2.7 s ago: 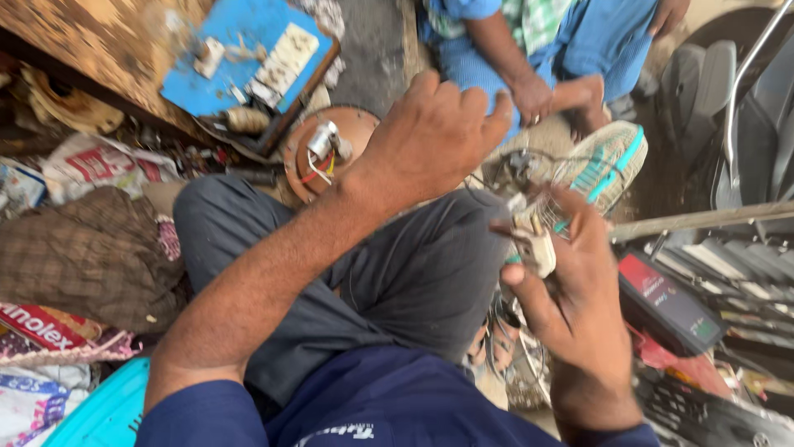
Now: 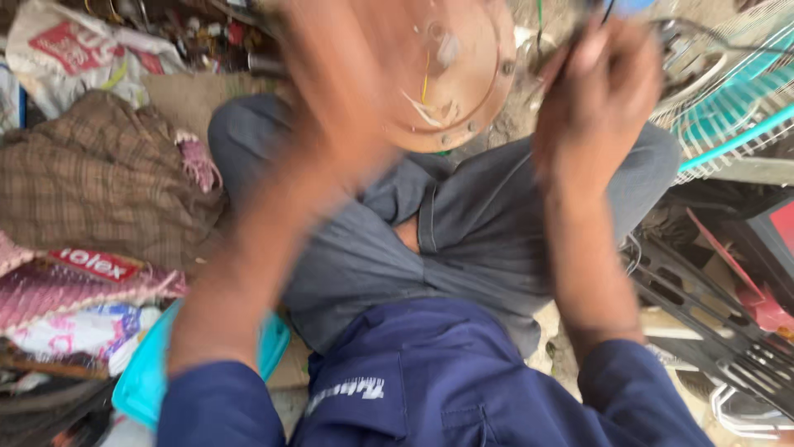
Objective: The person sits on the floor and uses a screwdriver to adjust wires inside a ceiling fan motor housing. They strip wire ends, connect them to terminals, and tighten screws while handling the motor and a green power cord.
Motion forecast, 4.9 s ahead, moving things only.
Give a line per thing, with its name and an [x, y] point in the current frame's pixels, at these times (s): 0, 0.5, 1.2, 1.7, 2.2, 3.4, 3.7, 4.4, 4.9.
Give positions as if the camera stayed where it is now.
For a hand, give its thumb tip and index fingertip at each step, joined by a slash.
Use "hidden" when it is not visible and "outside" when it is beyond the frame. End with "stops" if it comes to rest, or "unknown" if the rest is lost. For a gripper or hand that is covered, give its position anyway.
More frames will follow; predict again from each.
black two-wire test lead with plug: [583, 31] [470, 148] [464, 166] [477, 92] [477, 90] [470, 91] [470, 94] [471, 92] [472, 100]
left hand: [495, 42]/outside [403, 189]/[398, 186] [347, 167]/[344, 165] [324, 145]/[319, 153] [324, 140]/[321, 149] [397, 152]/[378, 167] [401, 183]/[384, 193] [403, 159]/[390, 170] [357, 104]/[344, 114]
right hand: [582, 49]/[581, 54] [466, 188]/[472, 179] [469, 194]/[474, 188] [496, 116]/[499, 113] [491, 118]/[495, 113] [488, 117]/[492, 109] [487, 116]/[491, 108] [485, 115]/[490, 109] [494, 118]/[498, 112]

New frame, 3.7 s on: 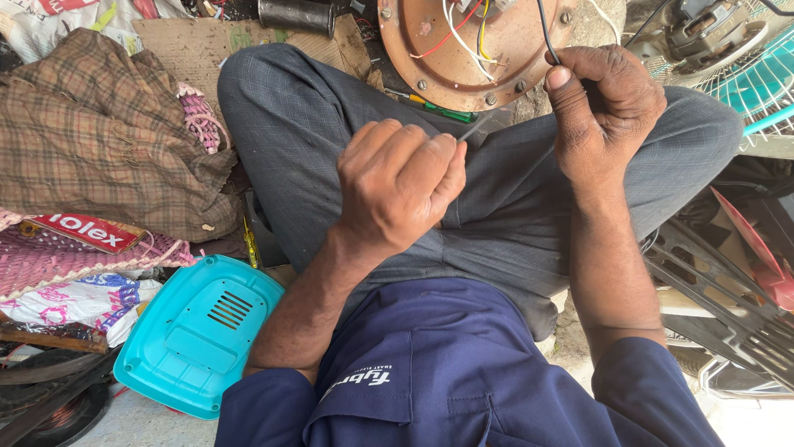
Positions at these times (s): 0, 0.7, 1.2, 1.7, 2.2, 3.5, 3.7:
black two-wire test lead with plug: [547, 37] [545, 36] [555, 41] [550, 39] [530, 114] [472, 93] [464, 99]
left hand: [462, 140]/[444, 150] [459, 115]/[443, 126] [432, 38]/[416, 49] [442, 3]/[429, 20] [377, 89]/[364, 104] [367, 6]/[335, 63] [362, 7]/[333, 64]
right hand: [553, 68]/[558, 60] [553, 67]/[557, 60] [561, 71]/[565, 64] [562, 72]/[565, 67] [535, 150]/[545, 142] [489, 129]/[492, 118] [486, 132]/[488, 120]

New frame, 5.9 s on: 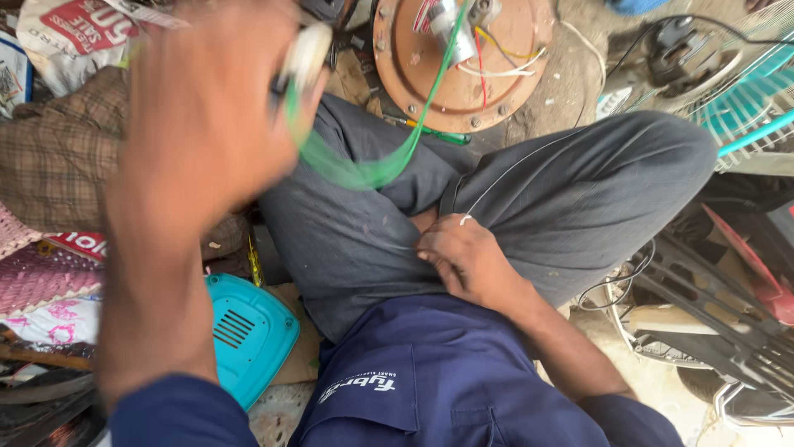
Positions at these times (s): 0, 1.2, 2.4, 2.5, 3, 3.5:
yellow tester screwdriver: [254, 261] [254, 260] [514, 84] [492, 87] [411, 71] [454, 139]
right hand: [430, 257]/[425, 246] [545, 109]/[562, 101] [527, 80]/[537, 80] [518, 83]/[524, 90] [462, 97]/[466, 107] [474, 94]/[478, 101]

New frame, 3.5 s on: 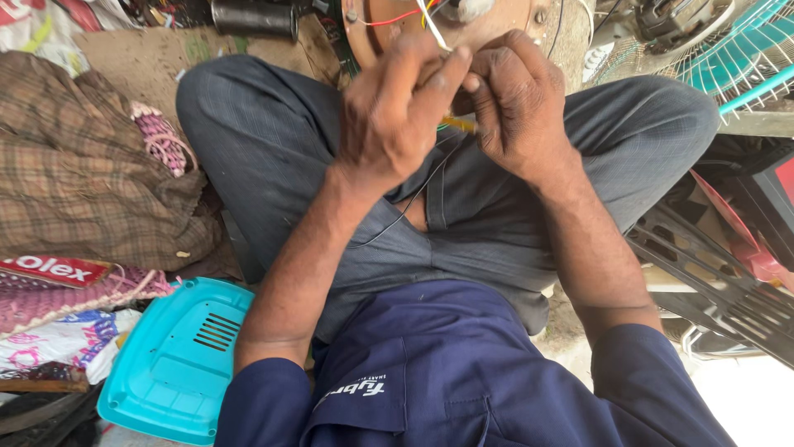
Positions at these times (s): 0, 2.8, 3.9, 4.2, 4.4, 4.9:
copper-brown ceiling fan motor: [449, 25] [448, 74] [493, 345] [502, 354] stops
yellow tester screwdriver: [457, 123] [434, 210] [489, 321] [504, 319] [512, 330] [512, 330]
left hand: [440, 72]/[461, 48] [431, 150]/[438, 138] [511, 317]/[526, 311] [523, 319]/[523, 309] stops
right hand: [472, 67]/[477, 74] [498, 11]/[492, 29] [549, 281]/[525, 276] [561, 286]/[537, 288] stops

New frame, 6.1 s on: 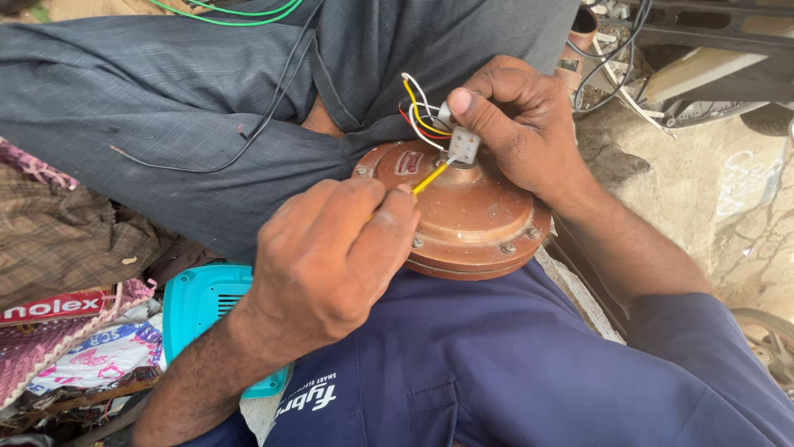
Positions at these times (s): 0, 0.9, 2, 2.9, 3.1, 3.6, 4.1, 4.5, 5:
copper-brown ceiling fan motor: [457, 214] [492, 223] [485, 223] [494, 221] [493, 221] [475, 216] [465, 217] stops
yellow tester screwdriver: [427, 181] hidden hidden hidden hidden [448, 166] [465, 167] [471, 165] [471, 161]
left hand: [407, 220]/[402, 198] [450, 204]/[434, 215] [423, 198]/[417, 202] [443, 202]/[434, 201] [441, 199]/[426, 203] [453, 192]/[411, 189] [431, 164]/[427, 161] [436, 163]/[427, 164] [439, 158]/[428, 159]
right hand: [456, 102]/[455, 114] [449, 103]/[449, 116] [446, 103]/[447, 116] [447, 105]/[447, 117] [450, 104]/[448, 117] [455, 102]/[446, 117] [474, 98]/[453, 119] stops

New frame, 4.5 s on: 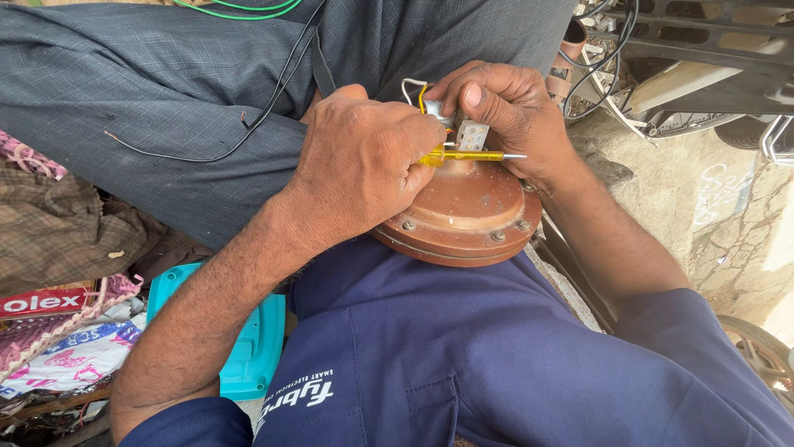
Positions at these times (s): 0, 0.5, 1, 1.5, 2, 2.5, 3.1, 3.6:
yellow tester screwdriver: [464, 155] [464, 151] [475, 149] [481, 154] [469, 151] [451, 154] [408, 160] [418, 169]
left hand: [430, 153]/[421, 154] [433, 148]/[422, 148] [455, 148]/[432, 149] [465, 156]/[443, 149] [435, 146]/[433, 142] [426, 146]/[427, 149] [376, 187]/[384, 140] [406, 200]/[392, 162]
right hand: [469, 90]/[449, 112] [467, 92]/[448, 113] [478, 95]/[456, 115] [477, 94]/[457, 112] [457, 94]/[447, 102] [445, 117]/[418, 102] [426, 109]/[421, 133] [418, 112]/[414, 136]

